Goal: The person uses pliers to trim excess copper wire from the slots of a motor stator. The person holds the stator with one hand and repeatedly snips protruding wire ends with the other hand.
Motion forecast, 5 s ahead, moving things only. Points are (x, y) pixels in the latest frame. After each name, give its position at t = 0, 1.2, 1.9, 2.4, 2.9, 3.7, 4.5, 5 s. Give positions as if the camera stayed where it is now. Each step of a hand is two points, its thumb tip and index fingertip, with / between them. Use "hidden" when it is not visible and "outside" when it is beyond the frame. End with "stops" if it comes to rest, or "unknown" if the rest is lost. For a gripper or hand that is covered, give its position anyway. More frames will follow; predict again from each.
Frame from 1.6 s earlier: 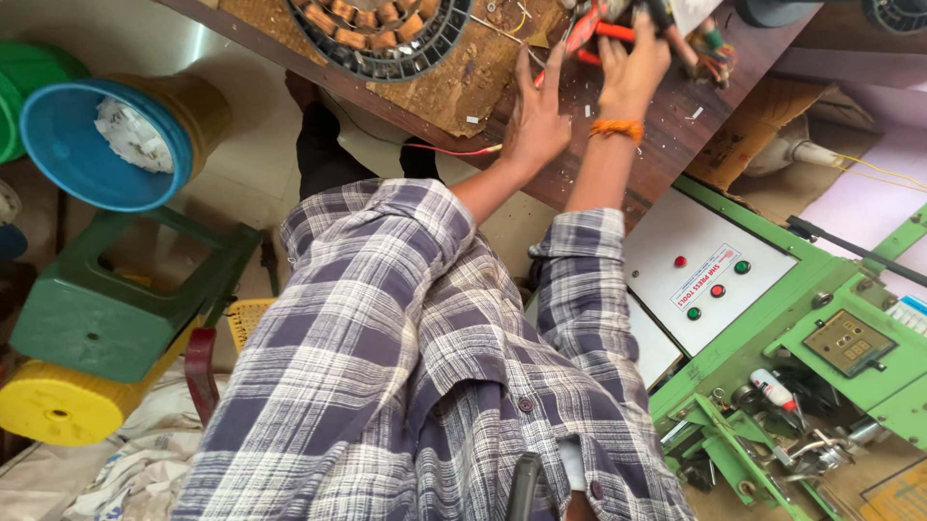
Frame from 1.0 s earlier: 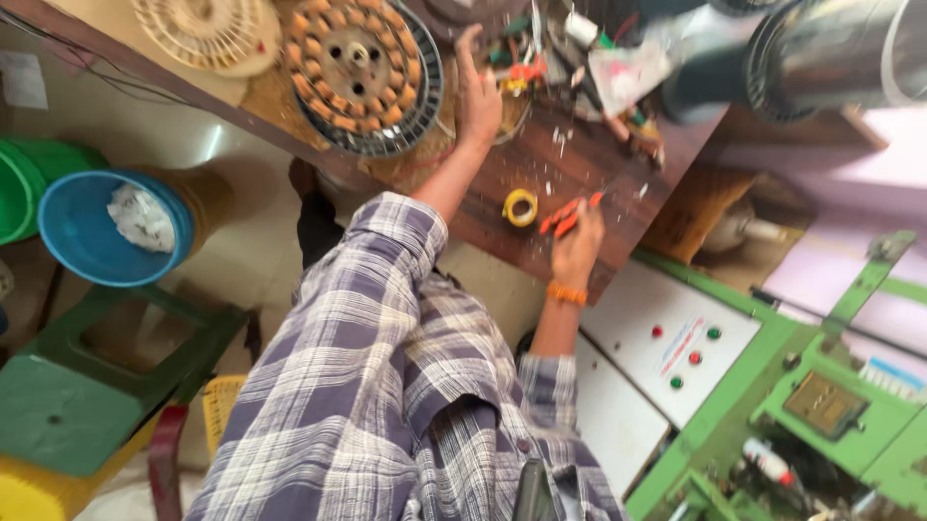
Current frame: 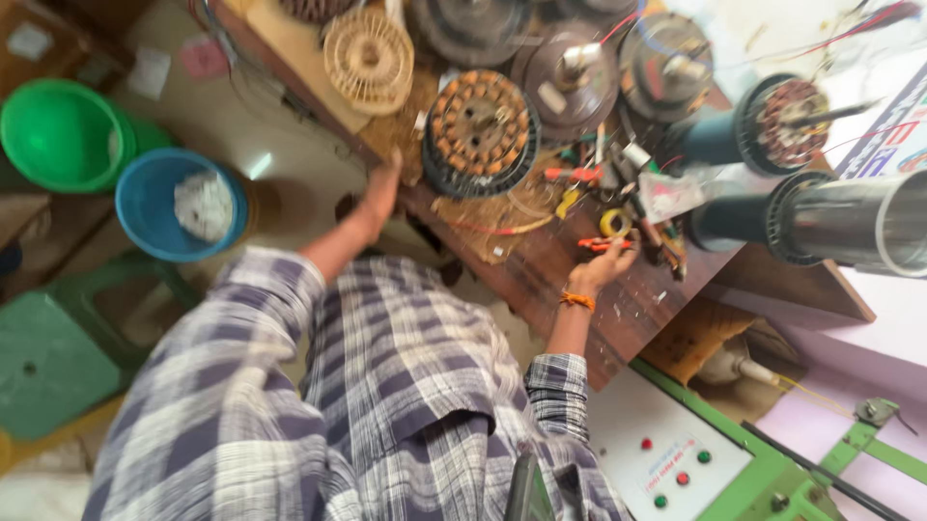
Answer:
orange-handled cutting pliers: (611, 243) (612, 414) (580, 418) (572, 425) (627, 383) (613, 388) (612, 344) (558, 323)
copper-wound motor stator in blue housing: (479, 127) (571, 314) (592, 285) (591, 266) (583, 265) (587, 277) (582, 259) (581, 260)
left hand: (405, 151)/(414, 160) (557, 313)/(584, 251) (587, 278)/(606, 236) (599, 249)/(603, 229) (636, 269)/(642, 223) (614, 315)/(619, 272) (592, 335)/(579, 349) unknown
right hand: (630, 227)/(644, 219) (616, 434)/(618, 416) (588, 440)/(592, 421) (579, 444)/(582, 425) (637, 404)/(635, 388) (628, 415)/(620, 395) (620, 365)/(618, 344) (579, 349)/(565, 331)

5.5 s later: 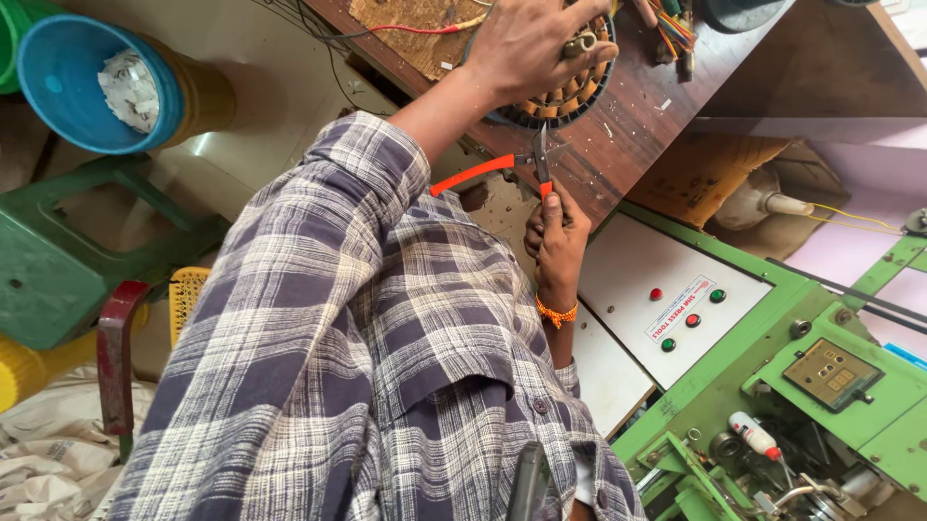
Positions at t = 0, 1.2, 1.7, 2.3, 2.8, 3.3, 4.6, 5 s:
orange-handled cutting pliers: (529, 164) (533, 149) (542, 150) (542, 154) (557, 153) (539, 154) (534, 155) (570, 163)
left hand: (612, 50)/(603, 2) (609, 44)/(601, 9) (608, 38)/(607, 7) (528, 78)/(517, 28) (516, 229)/(506, 222) (485, 83)/(470, 60) outside/(489, 12) outside/(484, 7)
right hand: (551, 192)/(541, 175) (549, 171)/(527, 163) (554, 176)/(558, 161) (570, 188)/(555, 164) (564, 178)/(523, 174) (549, 173)/(496, 182) (525, 171)/(509, 197) (568, 176)/(563, 169)

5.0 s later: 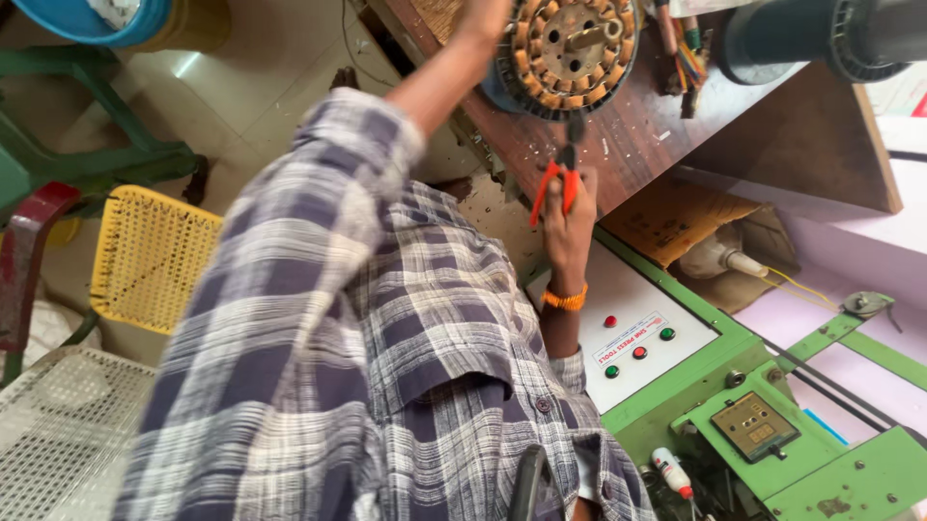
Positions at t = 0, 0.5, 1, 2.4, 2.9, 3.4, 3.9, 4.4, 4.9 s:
orange-handled cutting pliers: (562, 169) (615, 164) (577, 163) (540, 157) (538, 161) (533, 162) (531, 154) (534, 157) (549, 145)
copper-wound motor stator in blue housing: (568, 49) (562, 48) (562, 48) hidden (562, 59) (560, 58) (561, 60) (561, 70) (576, 53)
left hand: outside (578, 172)/(592, 188) (545, 144)/(528, 159) unknown
right hand: (558, 181)/(554, 174) (623, 190)/(623, 171) (593, 188)/(593, 169) (563, 184)/(551, 164) (563, 188)/(535, 190) (555, 194)/(523, 191) (555, 188)/(524, 184) (552, 174)/(539, 163) (566, 177)/(552, 173)

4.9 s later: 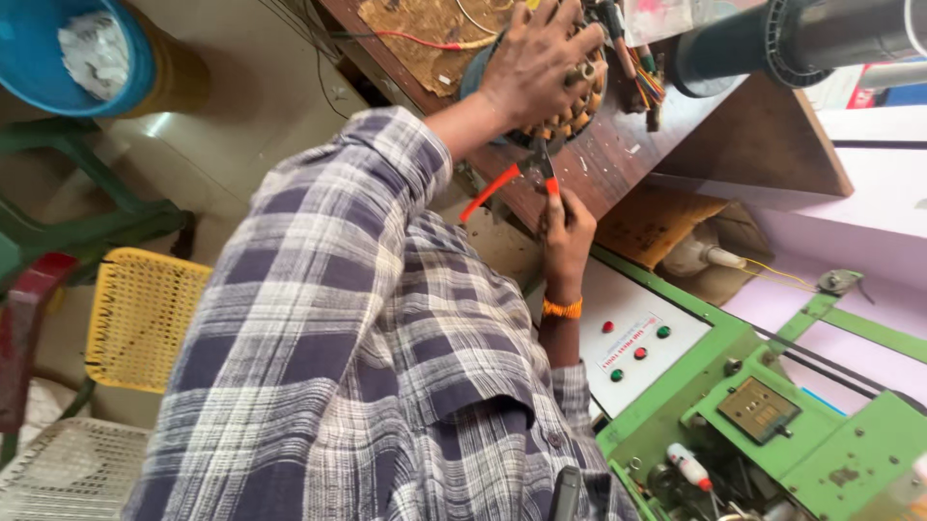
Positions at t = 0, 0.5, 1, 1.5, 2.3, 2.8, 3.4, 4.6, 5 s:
orange-handled cutting pliers: (533, 168) (540, 154) (533, 161) (526, 160) (550, 164) (586, 221) (578, 221) (587, 185) (582, 184)
copper-wound motor stator in blue housing: (547, 84) (546, 77) (546, 77) (554, 72) (550, 65) (549, 76) (546, 81) stops
left hand: (597, 69)/(592, 37) (489, 146)/(473, 144) (481, 209)/(472, 207) (536, 41)/(510, 12) (542, 53)/outside (530, 117)/(538, 109) (525, 113)/(539, 118) (572, 191)/(570, 204) (568, 191)/(571, 204)
right hand: (552, 195)/(538, 193) (558, 186)/(545, 178) (542, 172)/(486, 172) (540, 170)/(486, 178) (540, 172)/(539, 166) (573, 222)/(556, 218) (572, 221)/(554, 214) (592, 194)/(573, 198) (585, 191)/(568, 200)

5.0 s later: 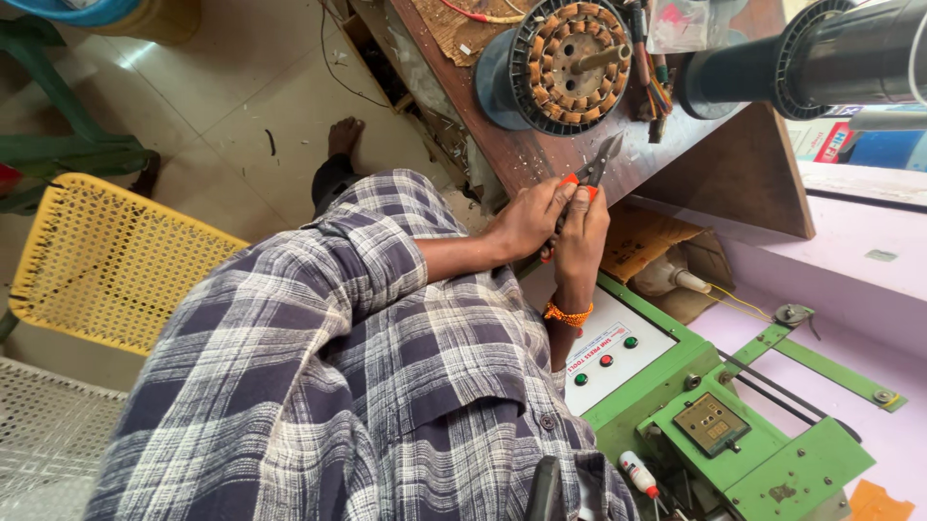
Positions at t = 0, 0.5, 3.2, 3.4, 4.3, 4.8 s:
orange-handled cutting pliers: (584, 179) (558, 175) (538, 146) (539, 145) (533, 153) (528, 147)
left hand: (570, 184)/(567, 200) (522, 174)/(507, 185) (620, 81)/(613, 27) (617, 78)/(628, 2) (461, 200)/(457, 194) (547, 55)/outside
right hand: (587, 186)/(568, 194) (569, 202)/(556, 195) (555, 183)/(542, 164) (555, 182)/(542, 164) (544, 167)/(488, 147) (531, 166)/(489, 142)

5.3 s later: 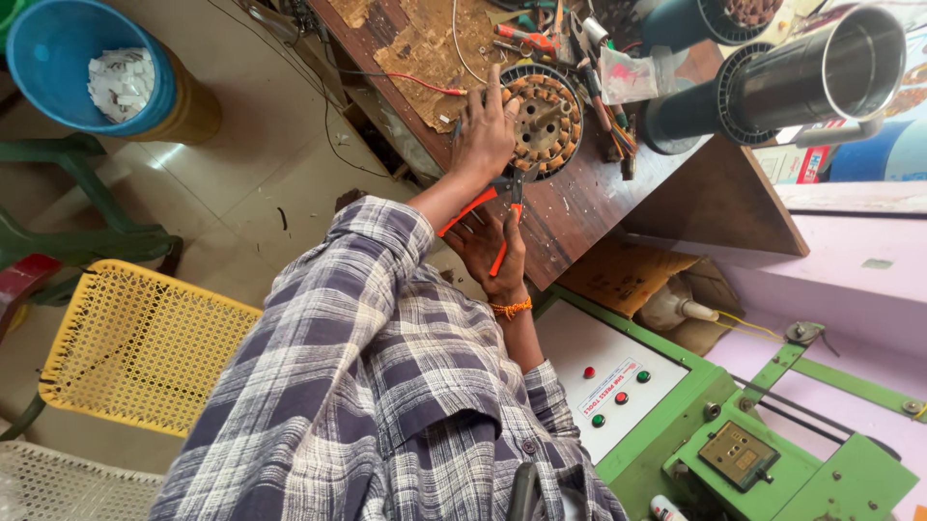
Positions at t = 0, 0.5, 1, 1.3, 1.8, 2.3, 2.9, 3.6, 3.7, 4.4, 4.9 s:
orange-handled cutting pliers: (504, 198) (502, 201) (517, 213) (533, 260) (542, 280) (527, 286) (530, 283) (590, 264) (575, 258) (539, 229) (522, 215)
copper-wound motor stator in blue housing: (533, 123) (536, 124) (546, 132) stops
left hand: (515, 102)/(492, 62) (521, 100)/(515, 61) (536, 101)/(536, 73) (536, 105)/(531, 78) (516, 173)/(537, 148) (519, 172)/(527, 171) (528, 169)/(535, 160) (568, 260)/(571, 270) (563, 258)/(560, 266) (531, 189)/(540, 129) (543, 152)/(577, 86)
right hand: (519, 212)/(465, 198) (514, 210)/(472, 209) (503, 214)/(509, 216) (526, 257)/(509, 262) (534, 277)/(513, 275) (515, 288)/(502, 287) (521, 284)/(511, 286) (601, 271)/(586, 256) (582, 266)/(575, 251) (556, 253)/(546, 240) (542, 236)/(531, 226)

